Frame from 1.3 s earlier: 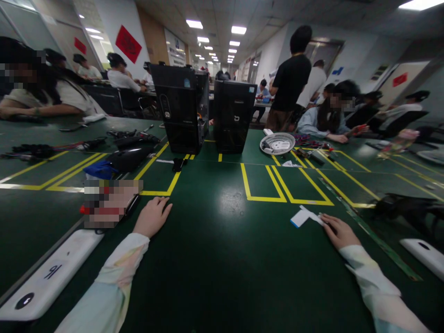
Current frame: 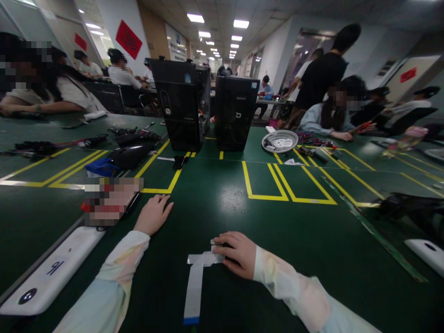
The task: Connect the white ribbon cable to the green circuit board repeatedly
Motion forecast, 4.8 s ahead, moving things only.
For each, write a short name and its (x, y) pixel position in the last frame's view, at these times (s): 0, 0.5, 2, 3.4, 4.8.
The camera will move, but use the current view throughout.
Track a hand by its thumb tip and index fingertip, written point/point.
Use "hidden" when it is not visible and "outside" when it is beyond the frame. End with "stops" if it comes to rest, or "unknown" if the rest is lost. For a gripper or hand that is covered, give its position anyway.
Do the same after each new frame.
long green circuit board: (365, 222) (365, 222) (352, 216) (338, 223) (240, 212)
right hand: (225, 263)/(213, 250) (260, 216)/(255, 205) (343, 217)/(356, 220) (331, 217)/(325, 217) (271, 222)/(278, 210)

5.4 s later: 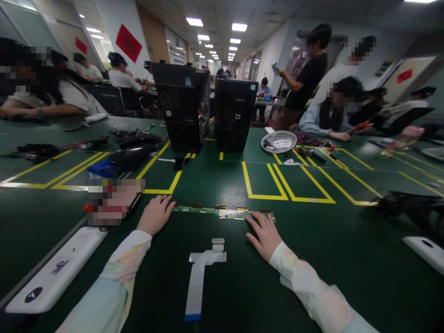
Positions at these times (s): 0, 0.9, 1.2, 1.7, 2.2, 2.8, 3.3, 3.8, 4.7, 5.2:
white ribbon cable: (198, 265) (198, 265) (198, 265) (212, 278) (220, 280) (213, 246) (214, 245) (213, 246) (209, 245) (207, 244)
long green circuit board: (219, 213) (204, 217) stops
left hand: (174, 203)/(172, 196) (172, 203)/(173, 195) (202, 235)/(213, 232) (229, 259)/(234, 245) (233, 253)/(232, 236) (233, 258)/(231, 236) (233, 255)/(232, 234) (235, 255)/(233, 234) (236, 257)/(231, 233) (238, 257)/(230, 232)
right hand: (248, 233)/(246, 217) (236, 236)/(231, 223) stops

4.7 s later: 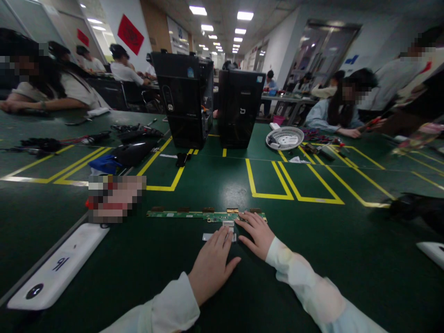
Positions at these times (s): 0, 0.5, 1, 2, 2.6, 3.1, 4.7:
white ribbon cable: (212, 243) (209, 242) (209, 244) (210, 243) (211, 243) (211, 243) (349, 273)
long green circuit board: (207, 216) (207, 215) (208, 215) (208, 215) (208, 215) (208, 216) (331, 237)
left hand: (239, 257)/(234, 233) (241, 257)/(233, 231) (243, 254)/(234, 231) (239, 247)/(236, 227) (174, 198)/(173, 193) stops
right hand: (240, 237)/(235, 221) (240, 240)/(235, 222) (239, 240)/(235, 222) (240, 240)/(235, 221) (240, 239)/(235, 221) (237, 241)/(228, 228) (386, 277)/(364, 265)

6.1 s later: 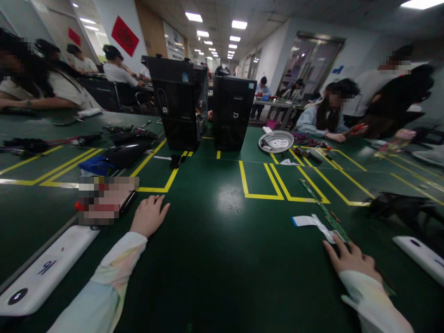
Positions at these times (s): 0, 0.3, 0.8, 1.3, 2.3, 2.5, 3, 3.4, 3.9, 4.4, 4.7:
white ribbon cable: (312, 221) (316, 211) (319, 205) (320, 206) (319, 206) (319, 206) (319, 209) (319, 211) (312, 206) (257, 214) (216, 241)
long green circuit board: (333, 222) (336, 214) (341, 210) stops
right hand: (325, 240)/(336, 234) (327, 225)/(339, 225) (329, 218)/(340, 220) (330, 219)/(338, 220) (333, 218)/(339, 220) (333, 221)/(337, 218) unknown

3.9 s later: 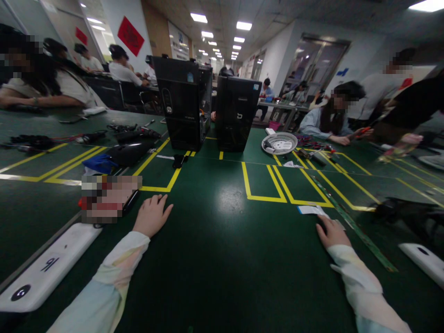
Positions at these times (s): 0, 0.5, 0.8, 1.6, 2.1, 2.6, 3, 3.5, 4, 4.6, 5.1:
white ribbon cable: (315, 210) (259, 216) (217, 242) (186, 272) (182, 275) stops
long green circuit board: (344, 215) (344, 215) (344, 215) (344, 215) (344, 215) (344, 215) (345, 217) (345, 217) (340, 215) (325, 232) (325, 233)
left hand: (172, 205)/(166, 195) (172, 205)/(166, 195) (172, 205)/(166, 195) (171, 205)/(166, 195) (171, 206)/(166, 195) (172, 205)/(166, 195) (171, 205)/(166, 195) (172, 205)/(166, 195) (171, 205)/(166, 195) (172, 200)/(170, 205) (175, 202)/(168, 211)
right hand: (317, 223)/(317, 216) (270, 237)/(262, 226) (236, 269)/(224, 255) (218, 278)/(206, 270) (222, 279)/(208, 266) (323, 218)/(335, 215) (338, 223)/(347, 221) (337, 223)/(346, 221) (337, 226)/(342, 223) (350, 258)/(344, 249) (361, 266)/(378, 269)

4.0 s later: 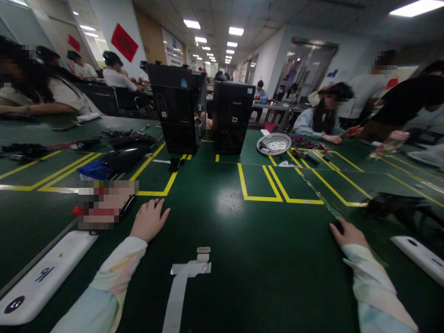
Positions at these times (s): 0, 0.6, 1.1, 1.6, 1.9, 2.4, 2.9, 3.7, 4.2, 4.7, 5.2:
white ribbon cable: (180, 278) (180, 278) (180, 278) (180, 278) (180, 278) (180, 278) (180, 278) (180, 278) (180, 278) (195, 266) (213, 245)
long green circuit board: (333, 212) (318, 228) (319, 229) (297, 227) (286, 226) (221, 220) (212, 222) (207, 215) stops
left hand: (168, 209)/(163, 199) (169, 204)/(167, 209) (173, 205)/(166, 216) (170, 204)/(171, 202) (170, 205)/(171, 205) (169, 203)/(172, 202) (170, 204)/(172, 199) (176, 206)/(179, 203) (188, 254)/(197, 250) (216, 279)/(223, 252) (234, 256)/(235, 232)
right hand: (332, 223)/(337, 220) (345, 253)/(340, 245) (355, 261)/(372, 263) unknown

